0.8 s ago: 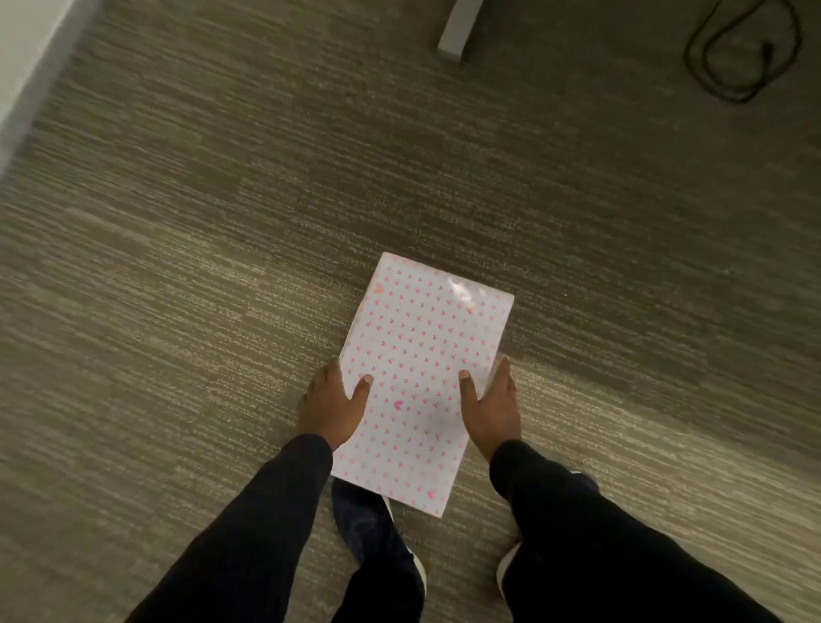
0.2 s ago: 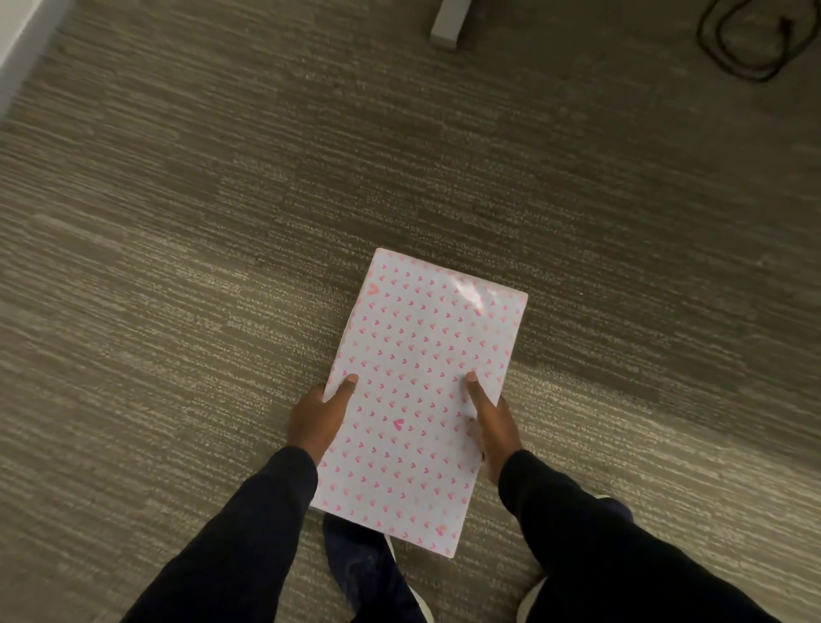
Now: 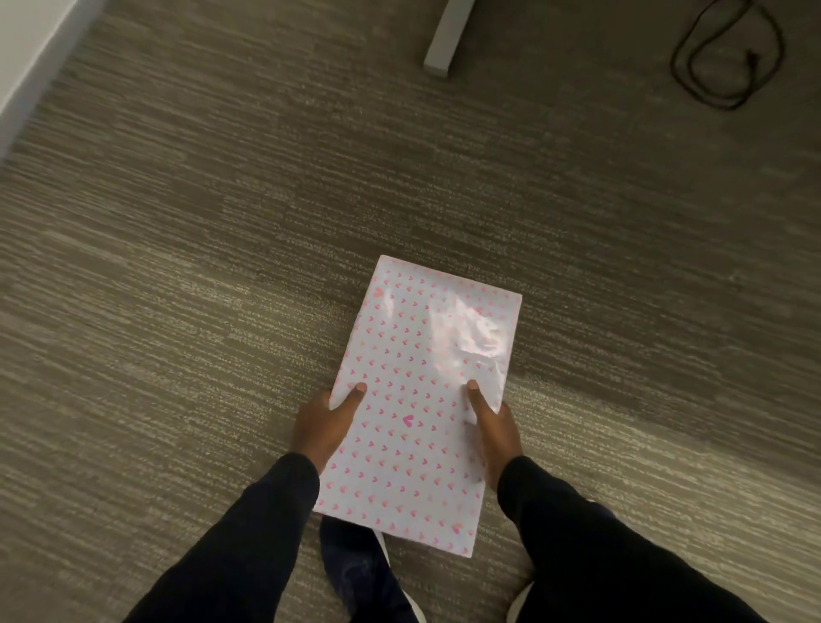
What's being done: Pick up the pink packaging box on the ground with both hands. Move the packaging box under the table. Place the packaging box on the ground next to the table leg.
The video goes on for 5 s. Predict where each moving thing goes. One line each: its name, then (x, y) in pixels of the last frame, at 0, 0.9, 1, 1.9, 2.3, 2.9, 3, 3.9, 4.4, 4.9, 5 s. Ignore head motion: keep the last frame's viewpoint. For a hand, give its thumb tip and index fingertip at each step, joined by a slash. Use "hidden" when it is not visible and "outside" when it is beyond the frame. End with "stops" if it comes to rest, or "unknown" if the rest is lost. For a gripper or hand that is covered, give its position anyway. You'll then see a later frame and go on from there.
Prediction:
pink heart-patterned box: (422, 401) (757, 25) outside outside (574, 29) (575, 21) (577, 20) outside outside outside outside
left hand: (364, 383)/(359, 400) (594, 5)/(539, 104) outside/(564, 51) (505, 1)/(492, 36) (525, 46)/(508, 64) (542, 47)/(513, 45) (555, 47)/(508, 40) (547, 60)/(525, 8) (543, 45)/(509, 12) (550, 43)/(522, 21) (554, 32)/(522, 13)
right hand: (468, 382)/(470, 386) outside/(811, 62) outside outside/(628, 11) (610, 2)/(611, 30) (599, 4)/(619, 9) (599, 5)/(621, 8) (599, 1)/outside outside (613, 8)/outside outside

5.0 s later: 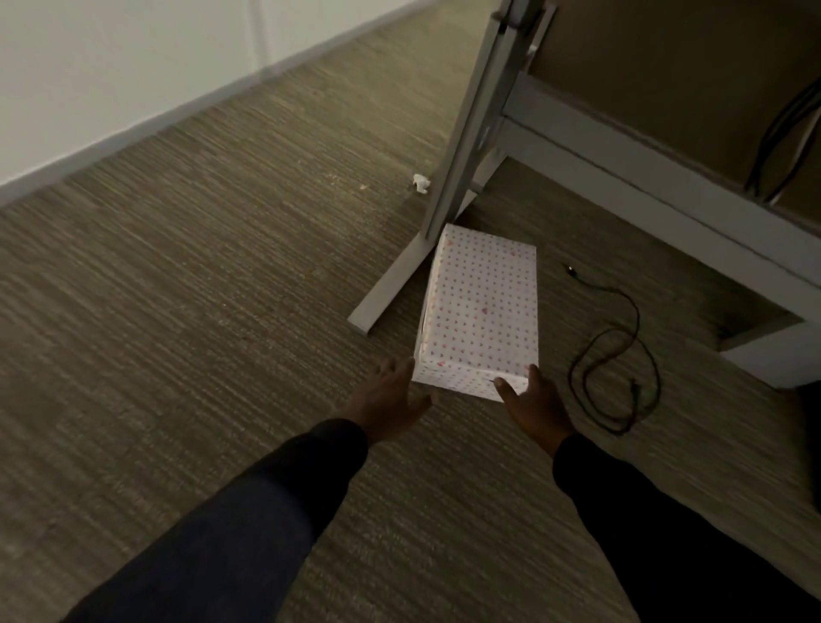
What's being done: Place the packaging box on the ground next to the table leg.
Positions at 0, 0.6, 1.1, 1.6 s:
pink heart-patterned box: (481, 311) (480, 310) (475, 309) (452, 294)
left hand: (431, 398)/(413, 358) (454, 370)/(432, 341) (452, 348)/(412, 332) (413, 310)/(376, 296)
right hand: (495, 377)/(530, 366) (504, 362)/(531, 353) (495, 361)/(512, 366) (459, 355)/(478, 355)

